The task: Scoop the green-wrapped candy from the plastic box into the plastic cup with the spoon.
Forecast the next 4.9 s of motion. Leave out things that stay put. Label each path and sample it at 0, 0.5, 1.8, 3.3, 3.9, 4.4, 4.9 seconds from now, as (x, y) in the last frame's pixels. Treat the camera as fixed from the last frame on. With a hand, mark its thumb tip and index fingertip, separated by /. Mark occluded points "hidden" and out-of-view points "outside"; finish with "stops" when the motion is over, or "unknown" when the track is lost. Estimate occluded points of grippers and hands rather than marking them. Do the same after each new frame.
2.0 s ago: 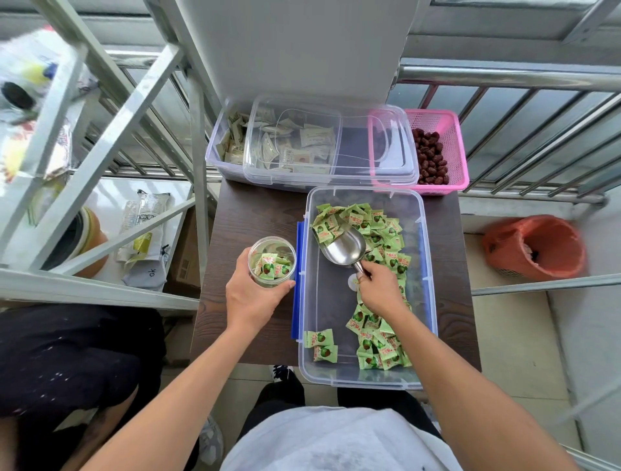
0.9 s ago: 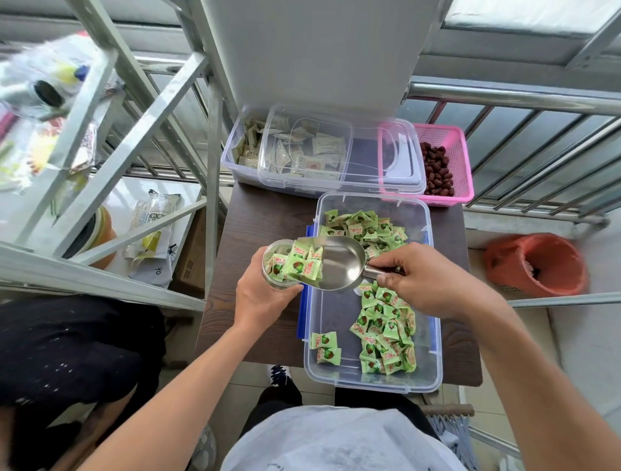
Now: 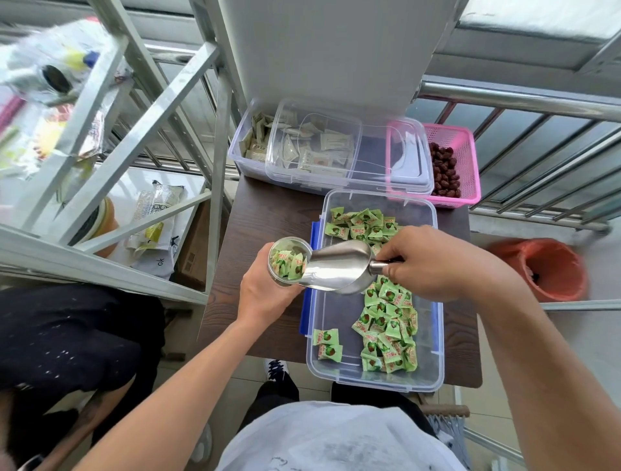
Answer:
clear plastic cup: (289, 261) (273, 249) (288, 254) (286, 256) (276, 250) (285, 254) (286, 255)
metal scoop: (343, 267) (386, 284) (377, 248) (321, 246) (384, 252) (363, 265) (353, 247)
left hand: (309, 282)/(290, 249) (294, 266)/(260, 235) (306, 279)/(282, 242) (306, 281)/(290, 242) (297, 273)/(267, 239) (305, 276)/(276, 243) (305, 277)/(280, 243)
right hand: (389, 264)/(393, 285) (423, 289)/(423, 300) (393, 283)/(386, 288) (363, 238)/(356, 243) (423, 251)/(414, 261) (388, 288)/(384, 297) (373, 283)/(368, 277)

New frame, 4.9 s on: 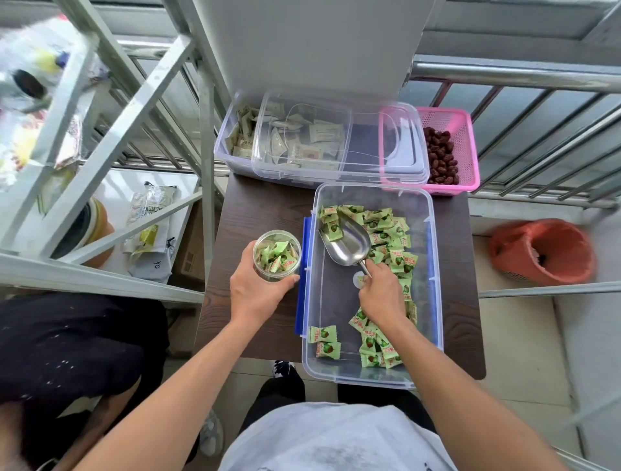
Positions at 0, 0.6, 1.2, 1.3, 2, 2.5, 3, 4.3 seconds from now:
metal scoop: (347, 243) (354, 242) (367, 248) (357, 252) (305, 257) (296, 261) (292, 250) (349, 235)
right hand: (370, 278)/(364, 272) (370, 273)/(364, 262) (398, 289)/(387, 267) (395, 287)/(377, 268) (328, 243)/(336, 251) (323, 248)/(332, 260) (332, 242)/(324, 241) (364, 265)/(357, 269)

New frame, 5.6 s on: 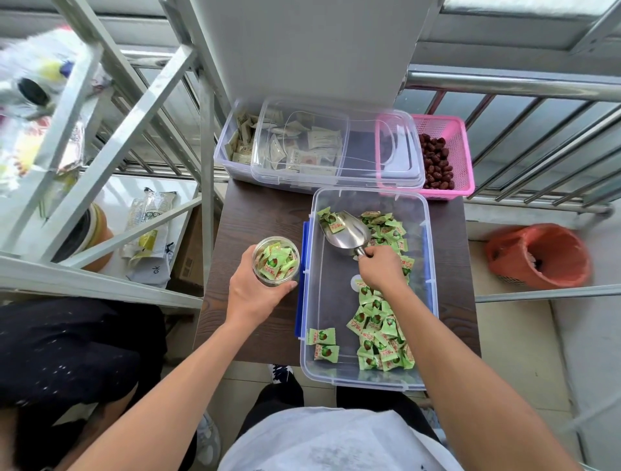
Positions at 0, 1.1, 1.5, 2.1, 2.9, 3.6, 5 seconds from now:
metal scoop: (347, 232) (349, 239) (344, 245) (296, 245) (276, 257) (372, 290) (345, 240)
right hand: (367, 261)/(367, 268) (366, 270)/(364, 262) (383, 270)/(374, 254) (339, 235)/(330, 230) (306, 252)/(297, 253) (397, 303)/(402, 316) (361, 275)/(360, 284)

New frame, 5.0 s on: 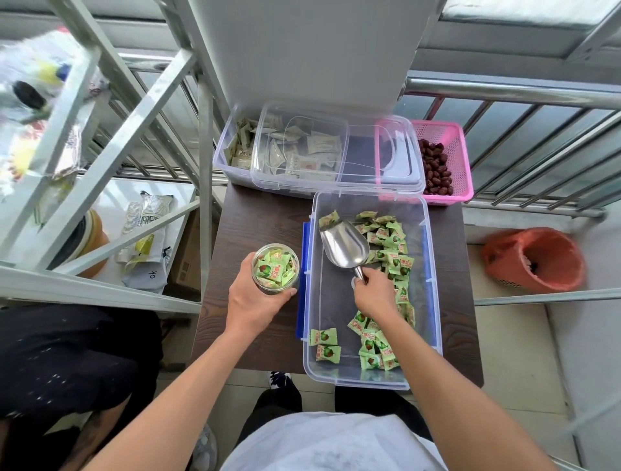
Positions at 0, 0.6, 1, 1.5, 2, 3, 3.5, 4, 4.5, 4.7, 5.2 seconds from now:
clear plastic cup: (276, 269) (275, 268) (275, 268) (275, 268) (273, 268) (269, 273) (275, 267) (270, 257) (273, 265) stops
metal scoop: (345, 246) (344, 236) (349, 236) (346, 257) (298, 288) (289, 269) (372, 245) (381, 283) (364, 241) (361, 241) (351, 238)
left hand: (297, 292)/(266, 255) (297, 293)/(268, 254) (297, 293)/(267, 254) (297, 291)/(270, 255) (291, 294)/(275, 258) (296, 290)/(271, 258) (297, 292)/(269, 255) (292, 278)/(262, 247) (295, 287)/(264, 252) stops
right hand: (361, 281)/(361, 290) (360, 272)/(354, 271) (362, 273)/(365, 261) (380, 296)/(365, 289) (335, 304)/(337, 332) (324, 288)/(321, 308) (394, 269)/(390, 286) (399, 298)/(400, 315) (370, 270)/(370, 282) (369, 272)/(366, 285) (363, 268)/(366, 278)

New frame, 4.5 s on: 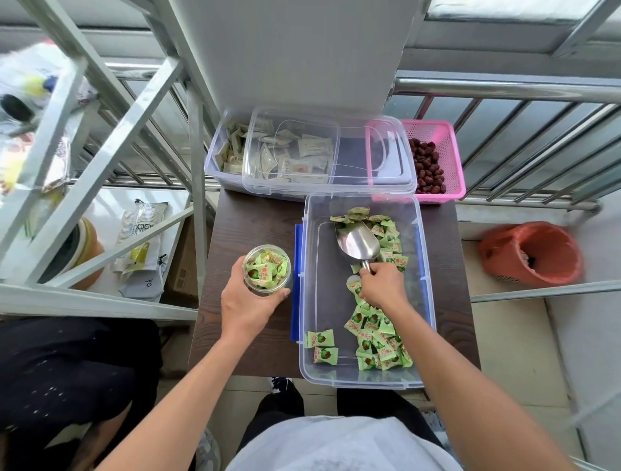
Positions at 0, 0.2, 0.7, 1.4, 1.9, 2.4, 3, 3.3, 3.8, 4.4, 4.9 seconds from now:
metal scoop: (358, 243) (354, 242) (344, 241) (344, 240) (335, 263) (291, 274) (289, 279) (286, 277) (304, 260) (276, 266) (318, 236)
right hand: (365, 271)/(365, 284) (363, 274)/(362, 286) (358, 270)/(360, 280) (357, 270)/(359, 261) (367, 294)/(356, 295) (312, 279)/(330, 297) (324, 279)/(339, 296) (309, 278)/(321, 282) (340, 267)/(334, 277) (299, 268)/(304, 267) (355, 250)/(346, 256)

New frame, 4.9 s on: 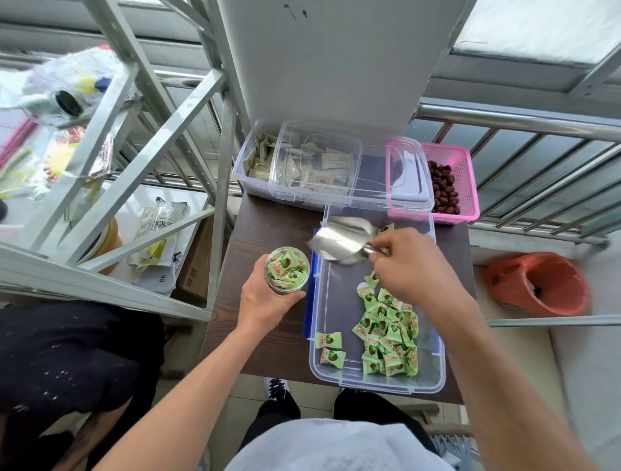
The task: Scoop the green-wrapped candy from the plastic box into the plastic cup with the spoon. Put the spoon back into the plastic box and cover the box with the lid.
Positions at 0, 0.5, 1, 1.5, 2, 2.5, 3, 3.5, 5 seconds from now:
clear plastic cup: (287, 270) (285, 270) (285, 272) (286, 272) (287, 268) (287, 268) (285, 268) (286, 268) (278, 260)
metal scoop: (343, 241) (386, 299) (353, 257) (355, 241) (354, 263) (323, 279) (314, 275) (359, 262) (363, 269)
left hand: (306, 295)/(279, 257) (306, 295)/(278, 258) (306, 295)/(279, 258) (305, 295)/(280, 258) (306, 292)/(282, 256) (302, 291)/(284, 258) (300, 291)/(287, 260) (308, 292)/(265, 247) (355, 193)/(360, 208)
right hand: (378, 257)/(368, 262) (405, 308)/(415, 326) (366, 284)/(369, 299) (366, 271)/(364, 283) (386, 292)/(381, 299) (343, 277)/(366, 297) (337, 278)/(355, 298) (380, 281)/(382, 300) (387, 222)/(387, 225)

